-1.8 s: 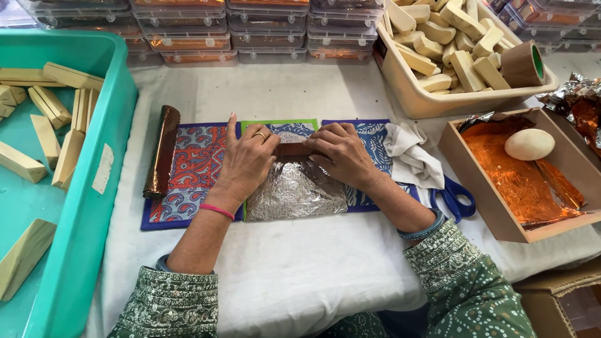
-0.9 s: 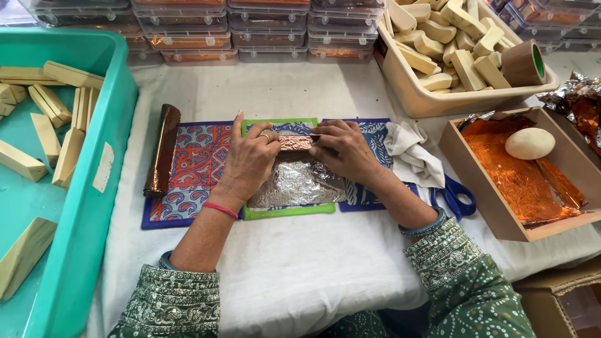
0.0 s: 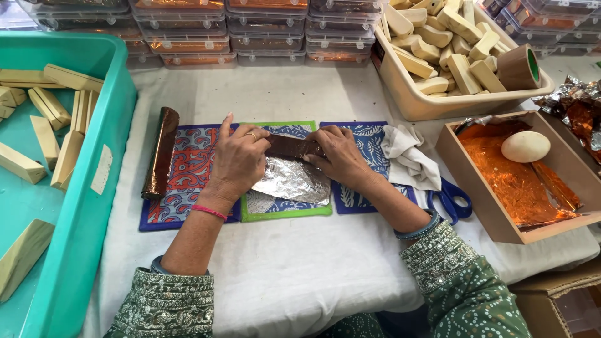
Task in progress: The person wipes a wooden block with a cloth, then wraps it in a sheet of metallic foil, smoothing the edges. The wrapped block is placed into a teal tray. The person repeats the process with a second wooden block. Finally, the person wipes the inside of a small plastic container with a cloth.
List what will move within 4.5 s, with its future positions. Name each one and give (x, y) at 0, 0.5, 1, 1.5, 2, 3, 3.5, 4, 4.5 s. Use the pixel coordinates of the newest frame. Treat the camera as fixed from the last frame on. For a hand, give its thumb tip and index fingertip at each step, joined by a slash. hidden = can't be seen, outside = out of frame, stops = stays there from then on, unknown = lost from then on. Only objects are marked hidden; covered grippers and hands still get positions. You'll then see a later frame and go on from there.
copper foil sheet roll: (291, 161) (289, 152) (296, 154) (296, 158) (301, 156) (299, 150) (294, 145) (293, 151) (281, 121)
left hand: (260, 152)/(268, 150) (308, 188)/(287, 181) (280, 150)/(278, 136) (280, 157)/(280, 145) (278, 160)/(277, 137) (277, 160)/(275, 142) (275, 156)/(271, 147) (272, 160)/(266, 146) (266, 142)/(259, 135)
right hand: (306, 158)/(309, 140) (311, 153)/(315, 135) (317, 150)/(315, 139) (317, 159)/(315, 149) (321, 156)/(319, 136) (319, 154)/(317, 138) (314, 158)/(318, 151) (315, 160)/(311, 139) (344, 116)/(346, 102)

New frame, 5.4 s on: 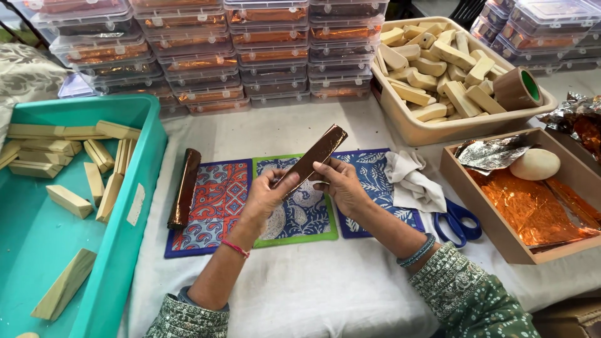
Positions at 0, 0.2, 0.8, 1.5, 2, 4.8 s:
copper foil sheet roll: (310, 161) (306, 169) (228, 172) (218, 177) (211, 187) (183, 197)
left hand: (296, 179)/(294, 176) (236, 139)/(236, 138) (179, 142)/(189, 155) (188, 146)/(191, 148) (187, 143)/(189, 145) (295, 217)/(296, 192)
right hand: (317, 164)/(314, 164) (314, 169)/(310, 171) (226, 168)/(229, 173) (220, 171)/(225, 179) (255, 194)/(257, 196) unknown

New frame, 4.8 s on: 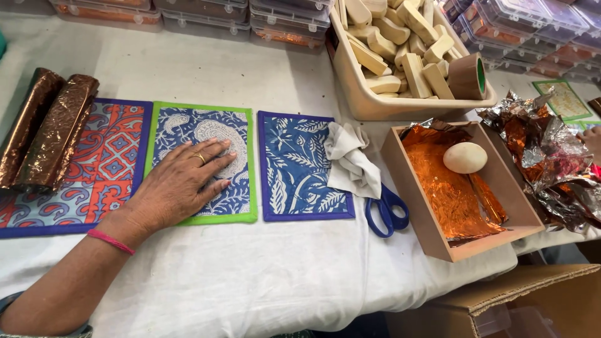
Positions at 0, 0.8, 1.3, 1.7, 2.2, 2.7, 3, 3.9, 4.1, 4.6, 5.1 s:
clear hinged plastic container: hidden hidden hidden (192, 142) (222, 164) (223, 166) (222, 166) (208, 157) (223, 169) (196, 144) (219, 179)
white wiping cloth: (352, 160) (352, 160) (352, 160) (352, 160) (343, 167) (274, 133) (195, 164) (186, 204) (229, 137) (247, 168) (281, 125)
left hand: (227, 184)/(231, 154) (235, 183)/(239, 155) (237, 178)/(238, 146) (180, 156)/(188, 118) (198, 149)/(204, 128) (186, 143)/(205, 130) (183, 142)/(202, 135) (162, 134)/(174, 117) (181, 140)/(194, 120) (140, 125)/(177, 121) (180, 141)/(209, 139)

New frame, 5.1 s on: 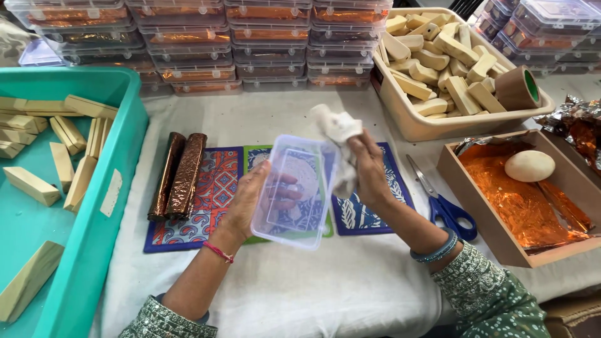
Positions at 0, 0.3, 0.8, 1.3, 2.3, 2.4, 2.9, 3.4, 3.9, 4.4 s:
clear hinged plastic container: (293, 192) (299, 172) (311, 163) (328, 164) (304, 182) (302, 177) (275, 145) (278, 142) (287, 153) (300, 165)
white wiping cloth: (340, 141) (345, 138) (366, 127) (287, 191) (343, 142) (345, 142) (297, 187) (341, 154) (326, 177) hidden
left hand: (263, 163)/(282, 160) (247, 156)/(271, 150) (297, 185)/(277, 156) (302, 199)/(292, 171) (272, 167)/(273, 165) (265, 163)/(269, 159) (263, 166)/(263, 152) (247, 164)/(259, 158) (252, 163)/(267, 165) (255, 161)/(271, 170)
right hand: (344, 144)/(337, 133) (338, 151)/(335, 138) (367, 130)/(361, 124) (305, 198)/(292, 186) (331, 154)/(337, 148) (340, 144)/(340, 151) (301, 198)/(293, 183) (338, 168)/(330, 156) (331, 175)/(320, 157) (383, 171)/(377, 138)

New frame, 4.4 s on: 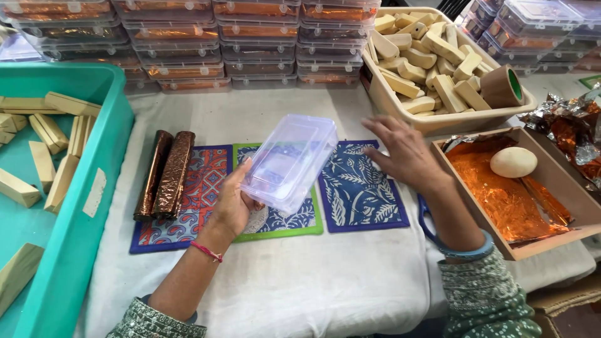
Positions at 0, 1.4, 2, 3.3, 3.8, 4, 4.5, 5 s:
clear hinged plastic container: (291, 162) (299, 163) (305, 171) (298, 169) (301, 180) stops
white wiping cloth: hidden (404, 161) (404, 161) (385, 136) (268, 144) (294, 135) (266, 165) (326, 123)
left hand: (246, 159)/(262, 168) (293, 187)/(244, 139) (310, 207)/(258, 141) (252, 146)/(262, 139) (258, 154)/(272, 159) (248, 150)/(271, 159) (242, 145)/(275, 147) (255, 146)/(274, 144)
right hand: (374, 167)/(368, 134) (318, 179)/(315, 150) (311, 183)/(309, 172) (395, 145)/(387, 131) (280, 165)/(263, 146) (300, 148)/(293, 132) (283, 183)/(261, 174) (328, 132)/(327, 130)

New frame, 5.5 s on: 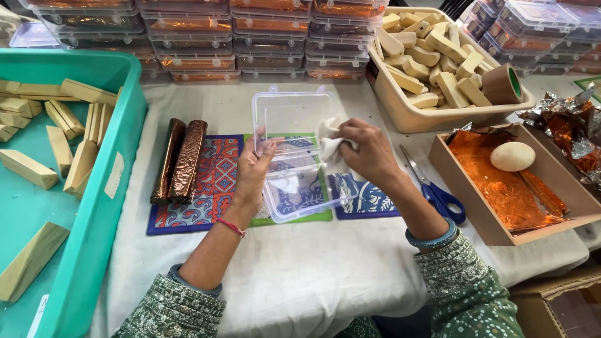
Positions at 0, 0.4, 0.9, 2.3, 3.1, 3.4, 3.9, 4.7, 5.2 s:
clear hinged plastic container: (299, 155) (307, 156) (295, 148) (329, 119) (317, 115) (313, 120) (315, 120) (325, 122) (334, 121)
white wiping cloth: (332, 143) (310, 165) (319, 158) (333, 130) (298, 181) (328, 155) (315, 162) (323, 165) (312, 171)
left hand: (268, 141)/(269, 130) (272, 139)/(272, 122) (256, 139)/(267, 122) (301, 107)/(303, 89) (285, 112)/(289, 96) (279, 113)/(290, 99) (282, 113)/(293, 100) (299, 110)/(301, 93) (305, 114)/(306, 99)
right hand: (341, 146)/(332, 141) (313, 172)/(312, 165) (326, 165)/(314, 156) (341, 155)/(337, 135) (307, 188)/(298, 174) (327, 151)/(326, 133) (320, 156)/(309, 137) (331, 165)/(329, 153) (312, 168)/(301, 158)

